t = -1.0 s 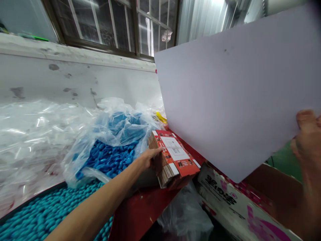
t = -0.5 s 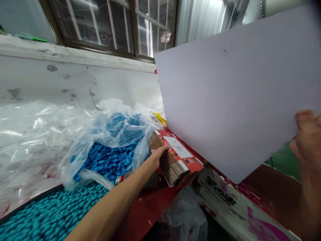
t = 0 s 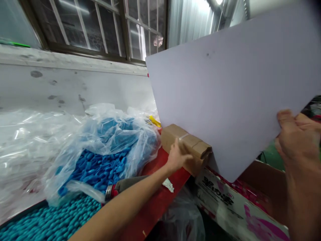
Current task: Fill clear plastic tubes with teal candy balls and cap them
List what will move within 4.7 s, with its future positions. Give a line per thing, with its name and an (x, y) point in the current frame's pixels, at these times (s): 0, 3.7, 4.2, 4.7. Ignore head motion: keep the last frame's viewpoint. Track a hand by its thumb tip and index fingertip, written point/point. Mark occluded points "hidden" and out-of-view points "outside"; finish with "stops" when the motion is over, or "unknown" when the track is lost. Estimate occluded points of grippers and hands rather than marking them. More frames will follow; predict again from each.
large white board: (223, 97) hidden (184, 119) (184, 119)

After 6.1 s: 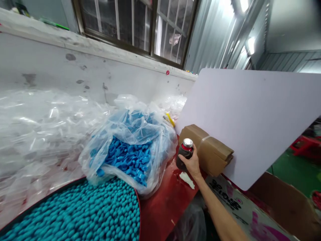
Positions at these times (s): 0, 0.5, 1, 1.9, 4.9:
round tray of teal candy balls: (80, 216) (80, 216) outside outside outside
bunch of clear plastic tubes: (44, 185) (44, 185) (44, 185) (44, 185) (22, 193)
right hand: (181, 156)/(192, 144) (181, 153)/(193, 144) (176, 165)/(183, 155) (73, 230)/(82, 210) (31, 167)/(34, 170)

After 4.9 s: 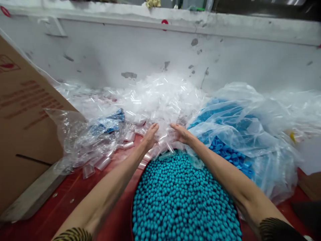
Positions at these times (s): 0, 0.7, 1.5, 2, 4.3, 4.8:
bunch of clear plastic tubes: (165, 139) (176, 172) (174, 178) stops
clear plastic tube: hidden hidden (196, 225) outside hidden (183, 227)
left hand: (160, 126)/(160, 124) (171, 174)/(169, 160) (188, 218)/(185, 219) (191, 237)/(186, 231) outside/(183, 222) outside/(186, 216)
right hand: (170, 125)/(168, 127) (188, 172)/(184, 160) (208, 228)/(209, 231) outside (146, 196)/(140, 191) (186, 214)/(182, 202)

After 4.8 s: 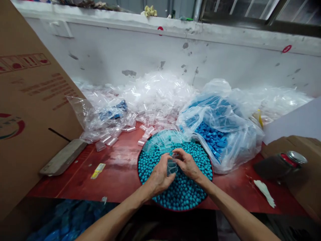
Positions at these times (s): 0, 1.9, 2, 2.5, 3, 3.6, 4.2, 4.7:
clear plastic tube: (172, 166) (171, 163) (163, 166) (165, 166) (168, 162) stops
right hand: (174, 160)/(171, 153) (178, 154)/(172, 152) (181, 157)/(178, 149) (181, 152)/(181, 146) (184, 140)/(175, 142) (187, 140)/(179, 140) (177, 161)/(172, 155) (205, 130)/(207, 128)

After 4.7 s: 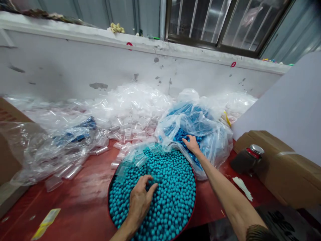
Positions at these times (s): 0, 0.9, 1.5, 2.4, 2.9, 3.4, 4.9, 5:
clear plastic tube: (150, 184) (152, 181) (152, 181) (152, 181) (152, 181) (154, 183) (151, 176) (151, 180)
left hand: (156, 184)/(153, 181) (154, 169)/(154, 166) (166, 136)/(166, 137) unknown
right hand: (184, 139)/(187, 136) (170, 147)/(166, 142) (177, 139)/(177, 140) (180, 133)/(178, 131) (179, 140)/(176, 136) (168, 164)/(164, 156) (167, 163)/(164, 160) (167, 171)/(164, 168)

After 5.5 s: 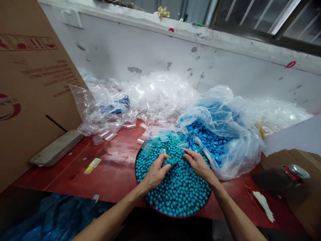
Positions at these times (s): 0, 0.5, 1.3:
clear plastic tube: (172, 161) (171, 165) (174, 174)
blue plastic cap: (182, 153) (173, 157) (176, 166)
left hand: (171, 165)/(171, 160) (172, 166)/(172, 155) (177, 172)/(179, 161)
right hand: (182, 155)/(178, 150) (180, 164)/(172, 155) (182, 169)/(179, 167)

